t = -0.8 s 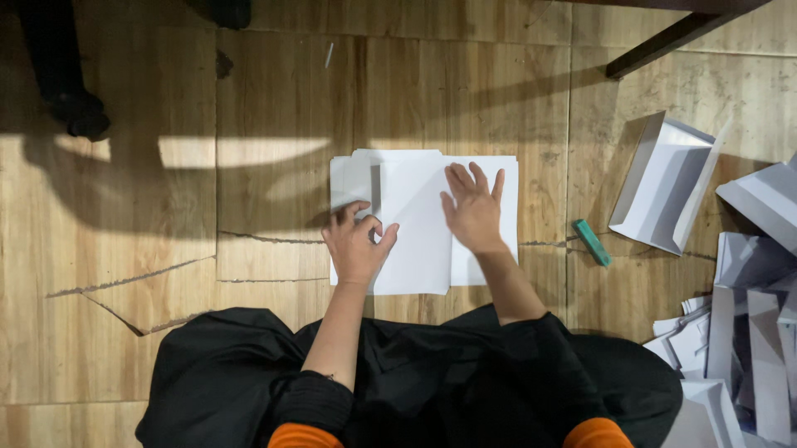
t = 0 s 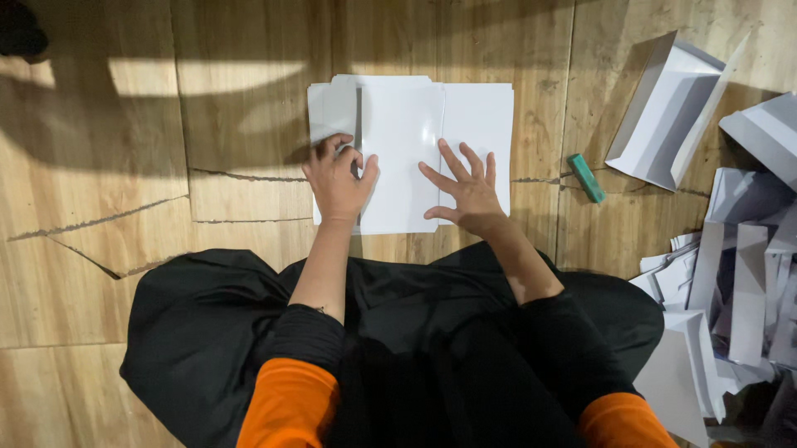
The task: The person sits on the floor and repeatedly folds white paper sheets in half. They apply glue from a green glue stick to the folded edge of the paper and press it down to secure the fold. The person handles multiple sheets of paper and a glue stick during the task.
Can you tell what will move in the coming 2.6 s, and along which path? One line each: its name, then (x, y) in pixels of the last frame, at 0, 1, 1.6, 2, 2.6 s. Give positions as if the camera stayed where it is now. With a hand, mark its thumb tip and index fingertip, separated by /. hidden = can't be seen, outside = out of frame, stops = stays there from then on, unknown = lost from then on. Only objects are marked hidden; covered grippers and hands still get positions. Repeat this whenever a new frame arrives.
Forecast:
green glue stick: (585, 178) (585, 178) (585, 178) (549, 169) (447, 89)
right hand: (422, 219)/(419, 166) (422, 145)/(433, 112) (434, 259)/(433, 244) (536, 168)/(551, 154) (442, 92)/(447, 72)

